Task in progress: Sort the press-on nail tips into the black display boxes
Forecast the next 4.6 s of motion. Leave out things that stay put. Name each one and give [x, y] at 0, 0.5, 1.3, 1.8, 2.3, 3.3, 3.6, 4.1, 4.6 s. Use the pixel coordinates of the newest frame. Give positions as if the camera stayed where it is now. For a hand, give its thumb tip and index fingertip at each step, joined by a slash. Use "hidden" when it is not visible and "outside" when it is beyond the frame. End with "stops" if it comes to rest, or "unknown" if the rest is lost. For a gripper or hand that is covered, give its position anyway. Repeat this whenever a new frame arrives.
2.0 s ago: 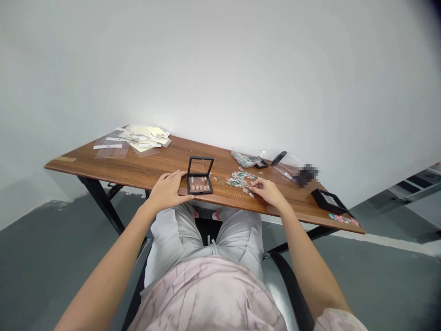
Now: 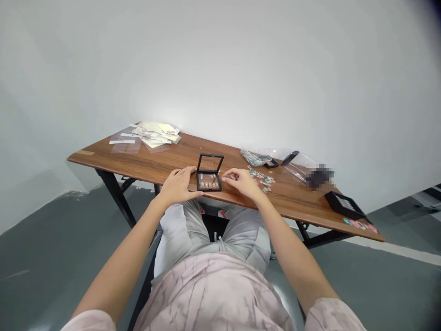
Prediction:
press-on nail tip: [223, 178] [208, 178] [210, 178] hidden hidden hidden hidden hidden hidden
press-on nail tip: hidden hidden hidden hidden [263, 176] [263, 172] [218, 174] [206, 174] [205, 176]
right hand: [223, 179]/[224, 179] [208, 178]/[209, 178] [250, 169]/[248, 171] [271, 176]/[268, 175] [264, 176]/[262, 175] [264, 172]/[262, 173] [221, 175]/[219, 176] [207, 174]/[206, 175] [207, 176]/[205, 178]

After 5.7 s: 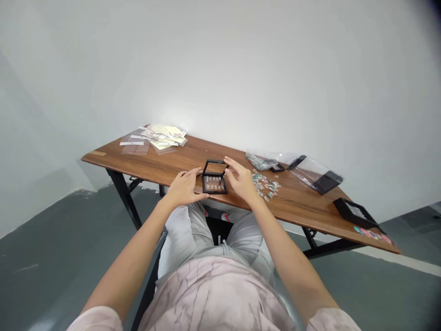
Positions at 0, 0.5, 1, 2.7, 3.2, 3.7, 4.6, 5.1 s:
black display box with nail set: [215, 180] [213, 181] [213, 182] [342, 192] [362, 210] [363, 211] [363, 208] [367, 209]
right hand: [226, 170]/[221, 161] [225, 195]/[219, 184] [218, 201]/[215, 188] [331, 193]/[364, 200] [352, 208]/[388, 221] [350, 210]/[389, 223] [348, 202]/[376, 208] [280, 175]/[291, 169]

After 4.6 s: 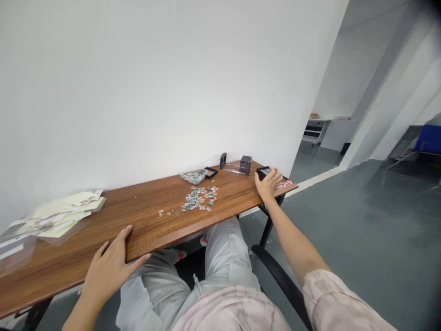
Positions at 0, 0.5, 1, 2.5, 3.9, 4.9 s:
black hinged display box: [210, 172] [210, 172] [211, 170] [147, 206] [155, 209] [149, 207]
left hand: [145, 253]/[130, 226] [145, 253]/[129, 226] [142, 251]/[128, 226] [151, 207]/[140, 201] [153, 208]/[144, 201] [130, 210]/[135, 202]
right hand: [257, 174]/[269, 169] [212, 179]/[218, 169] [210, 175]/[218, 165] [155, 210]/[161, 199] [161, 206]/[167, 202] [176, 192]/[172, 201]

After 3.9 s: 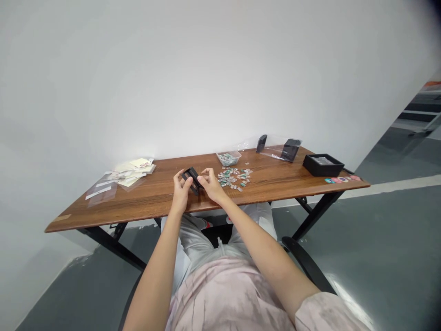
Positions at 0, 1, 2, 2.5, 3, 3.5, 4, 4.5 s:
black hinged display box: [192, 179] [187, 176] [181, 188] [183, 196] [185, 196] [186, 193] stops
left hand: [190, 178]/[183, 171] [172, 175]/[177, 170] [192, 194]/[166, 185] [195, 206]/[166, 194] [194, 206]/[165, 193] [195, 205]/[171, 190] [195, 208]/[171, 192] [190, 209]/[175, 193]
right hand: [197, 177]/[202, 175] [211, 166]/[206, 175] [248, 178]/[247, 179] [247, 179]/[246, 180] [250, 178]/[248, 180] [248, 179]/[247, 179] [252, 176]/[250, 177] [261, 175]/[257, 175]

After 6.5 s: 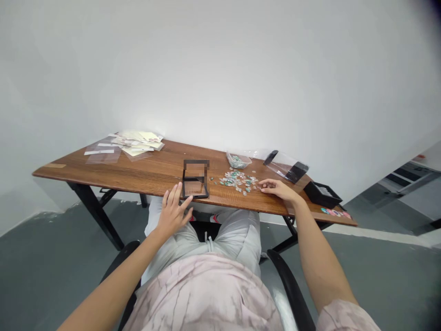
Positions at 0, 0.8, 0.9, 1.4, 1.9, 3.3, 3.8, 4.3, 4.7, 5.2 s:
press-on nail tip: hidden hidden hidden [258, 186] [221, 183] [190, 183] stops
right hand: [261, 190]/[258, 186] [260, 189]/[257, 187] [260, 188]/[257, 187] [258, 186]/[258, 186] [223, 186]/[223, 184] [190, 183]/[191, 182] [232, 172]/[232, 171] [230, 173]/[231, 171] [229, 172]/[230, 172] [233, 172]/[227, 170]

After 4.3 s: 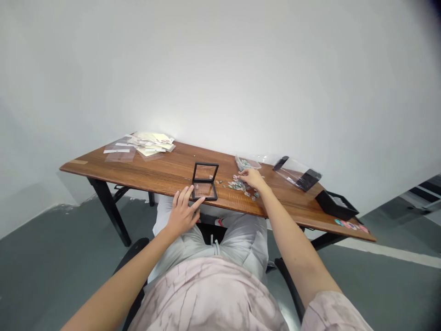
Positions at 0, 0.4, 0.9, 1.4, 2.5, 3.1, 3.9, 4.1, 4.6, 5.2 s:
press-on nail tip: hidden hidden hidden hidden [228, 178] [224, 180] [198, 192] stops
right hand: [238, 177]/[239, 176] [238, 176]/[239, 177] [241, 176]/[235, 174] [237, 176]/[236, 177] [227, 178]/[230, 178] [225, 181]/[224, 180] [199, 195]/[198, 194] [199, 195]/[198, 194] [223, 178]/[222, 180] [232, 174]/[230, 175]

